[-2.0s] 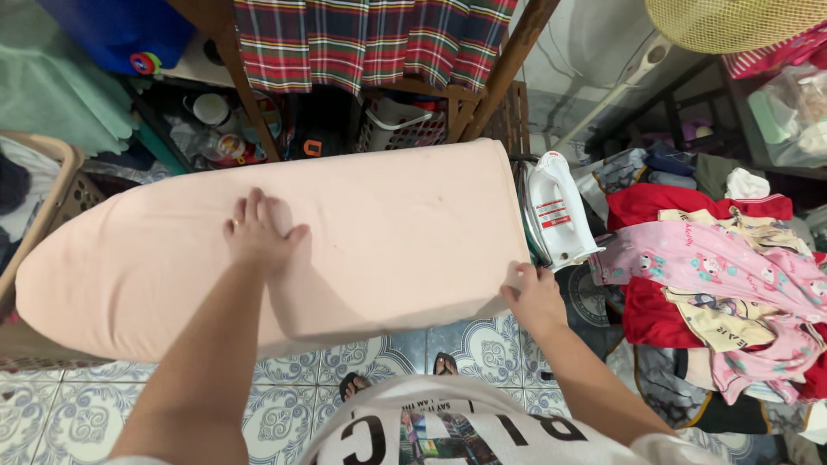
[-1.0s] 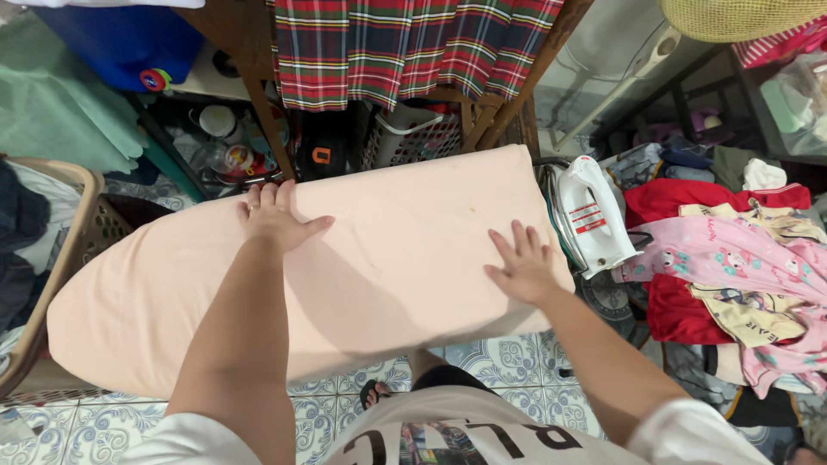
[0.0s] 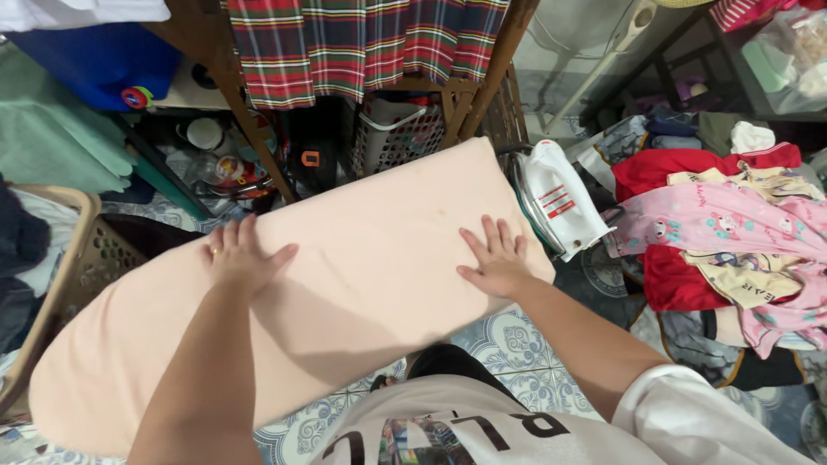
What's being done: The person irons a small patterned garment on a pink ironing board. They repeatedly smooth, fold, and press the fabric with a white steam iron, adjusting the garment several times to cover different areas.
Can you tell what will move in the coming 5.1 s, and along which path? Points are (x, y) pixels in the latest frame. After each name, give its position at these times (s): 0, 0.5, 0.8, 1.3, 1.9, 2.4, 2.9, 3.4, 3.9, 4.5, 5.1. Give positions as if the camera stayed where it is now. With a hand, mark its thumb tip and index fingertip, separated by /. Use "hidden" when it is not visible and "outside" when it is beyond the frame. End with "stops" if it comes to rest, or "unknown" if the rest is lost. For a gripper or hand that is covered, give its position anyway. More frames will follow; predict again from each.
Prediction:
white steam iron: (560, 201) (560, 201) (560, 201) (571, 198) (575, 183) (567, 184) (561, 187) (561, 190) (545, 203) stops
left hand: (295, 250)/(248, 215) (281, 250)/(239, 220) (334, 248)/(298, 223) (444, 248)/(418, 213) (493, 245)/(480, 213) (471, 231)/(448, 198) (472, 229)/(450, 197) (470, 231)/(449, 199) (415, 264)/(390, 237) (225, 352)/(184, 336) outside
right hand: (459, 270)/(463, 231) (452, 272)/(456, 233) (457, 279)/(459, 240) (524, 174)/(538, 154) (550, 145)/(529, 136) (548, 146)/(540, 131) (550, 147)/(545, 133) (553, 147)/(549, 131) (469, 193)/(458, 174) (341, 284)/(324, 249) (293, 305)/(279, 266)

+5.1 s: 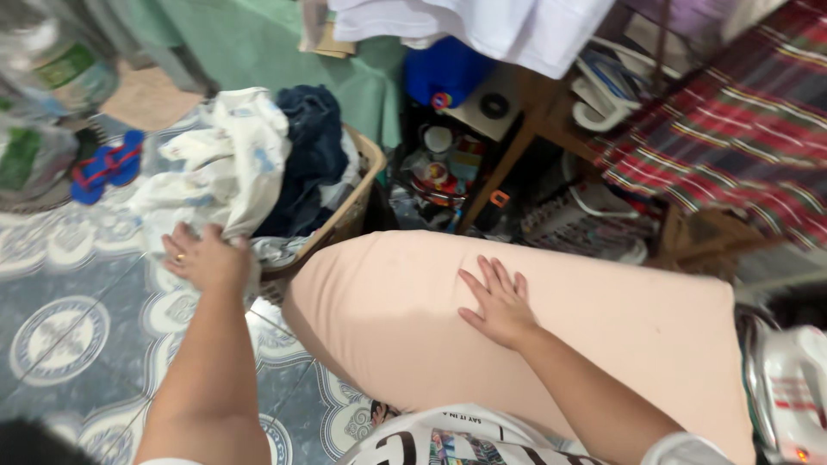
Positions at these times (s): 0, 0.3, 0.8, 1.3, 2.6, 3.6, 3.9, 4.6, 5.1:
white garment with blue cartoon print: (220, 168) (186, 194) (463, 303) (523, 320) (510, 291) (498, 323) (488, 326) (501, 335) (493, 305)
left hand: (240, 236)/(209, 222) (160, 182)/(141, 175) (560, 411)/(564, 380) (439, 331)/(415, 338) (438, 296)/(422, 275) (395, 306)/(400, 339) (391, 290)/(380, 294) (401, 271)/(402, 281) (393, 360)/(388, 346)
right hand: (461, 313)/(464, 273) (453, 320)/(452, 273) (510, 296)/(491, 291) (632, 308)/(622, 301) (562, 328)/(570, 309) (562, 393)/(567, 374) (604, 312)/(600, 321) (625, 275)/(637, 252) (577, 379)/(570, 360)

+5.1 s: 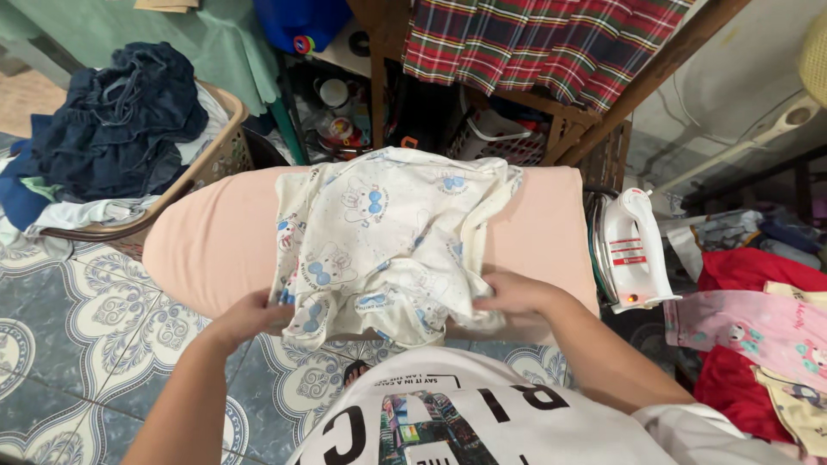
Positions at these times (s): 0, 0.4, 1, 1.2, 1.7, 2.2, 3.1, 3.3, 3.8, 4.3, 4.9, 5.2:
white garment with blue cartoon print: (388, 243) (398, 233) (394, 231) (403, 193) (401, 200) (392, 242) (395, 255) (398, 254) (401, 254) (403, 255) stops
left hand: (291, 307)/(292, 297) (259, 215)/(286, 210) (274, 230)/(291, 232) (267, 203)/(289, 194) (331, 230)/(332, 231) (286, 305)/(294, 317) (248, 322)/(245, 313) (253, 256)/(225, 235) (353, 243)/(302, 209) (306, 259)/(285, 260) (250, 271)/(243, 278) (266, 282)/(257, 286)
right hand: (476, 302)/(474, 287) (560, 197)/(543, 197) (489, 262)/(472, 255) (530, 167)/(522, 163) (495, 231)/(499, 230) (537, 267)/(543, 273) (550, 273)/(533, 259) (536, 217)/(551, 181) (477, 251)/(499, 201) (497, 255)/(500, 244) (547, 241)/(553, 243) (520, 255)/(536, 240)

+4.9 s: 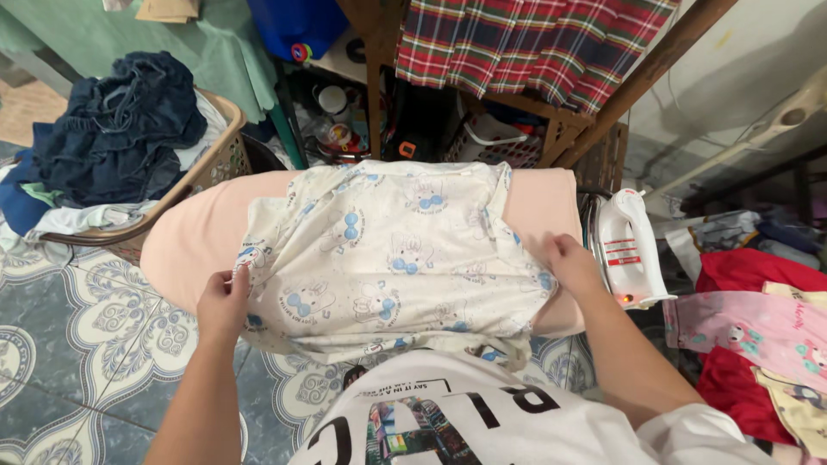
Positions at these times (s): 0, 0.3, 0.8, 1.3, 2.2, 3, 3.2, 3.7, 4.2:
left hand: (244, 271)/(238, 279) (261, 282)/(252, 286) (285, 254)/(275, 238) (386, 275)/(390, 266) (305, 181)/(292, 170) (328, 206)/(307, 184) (325, 224)/(313, 210) (261, 286)/(210, 278) (259, 287)/(247, 292)
right hand: (541, 241)/(548, 243) (514, 255)/(531, 240) (540, 224)/(541, 219) (503, 188)/(513, 182) (564, 202)/(556, 207) (563, 166)/(562, 167) (523, 187)/(540, 177) (529, 241)/(551, 225) (537, 262)/(547, 267)

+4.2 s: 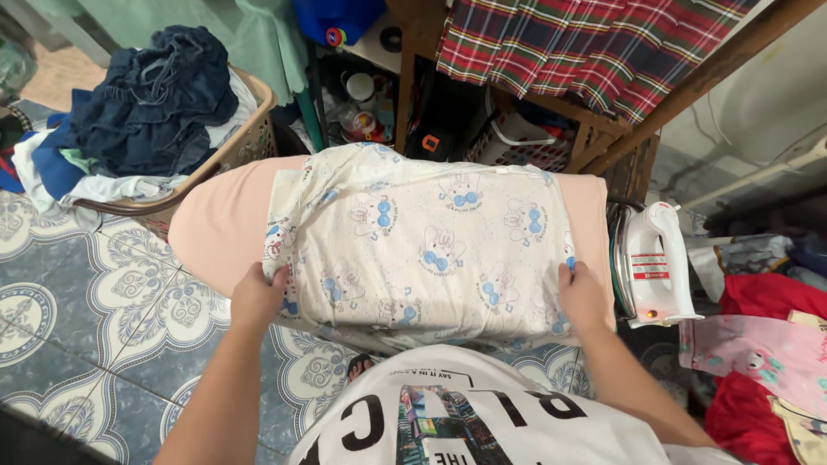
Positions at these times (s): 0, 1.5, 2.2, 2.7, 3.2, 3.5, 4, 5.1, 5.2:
left hand: (286, 269)/(273, 273) (315, 261)/(312, 247) (392, 216)/(368, 202) (346, 200)/(323, 179) (349, 282)/(340, 247) (281, 280)/(236, 264) (258, 275)/(242, 290) (394, 269)/(373, 235) (392, 263)/(368, 238)
right hand: (562, 265)/(571, 271) (570, 245)/(574, 240) (549, 172)/(541, 176) (571, 171)/(571, 173) (505, 253)/(516, 224) (583, 253)/(588, 251) (583, 284)/(587, 287) (610, 252)/(625, 238) (657, 246)/(684, 234)

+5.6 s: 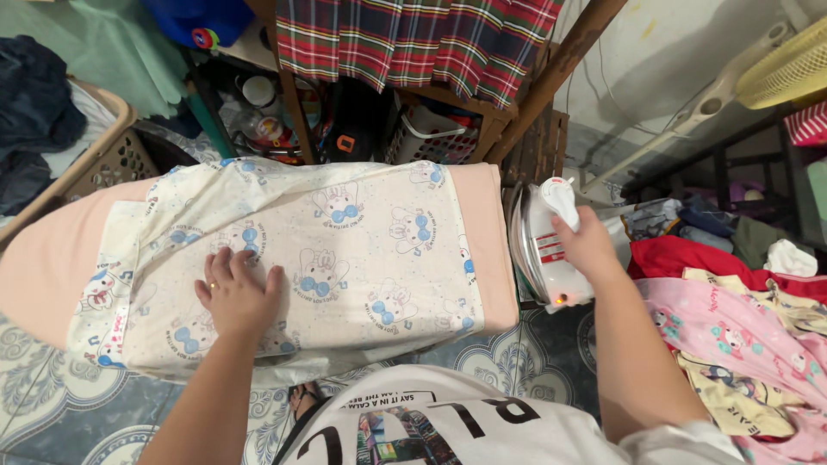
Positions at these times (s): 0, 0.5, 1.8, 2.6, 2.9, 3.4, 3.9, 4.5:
white steam iron: (549, 245) (465, 236) (426, 214) (448, 207) (440, 244) (357, 205) (386, 230) (320, 209)
left hand: (277, 272)/(245, 253) (278, 269)/(246, 250) (281, 275)/(264, 241) (254, 269)/(228, 233) (257, 272)/(230, 236) (258, 270)/(231, 235) (253, 272)/(228, 237) (235, 206)/(213, 177)
right hand: (553, 218)/(566, 218) (462, 211)/(476, 202) (418, 190)/(434, 184) (452, 176)/(470, 171) (438, 225)/(447, 216) (354, 198)/(368, 184) (382, 225)/(395, 213) (312, 205)/(330, 185)

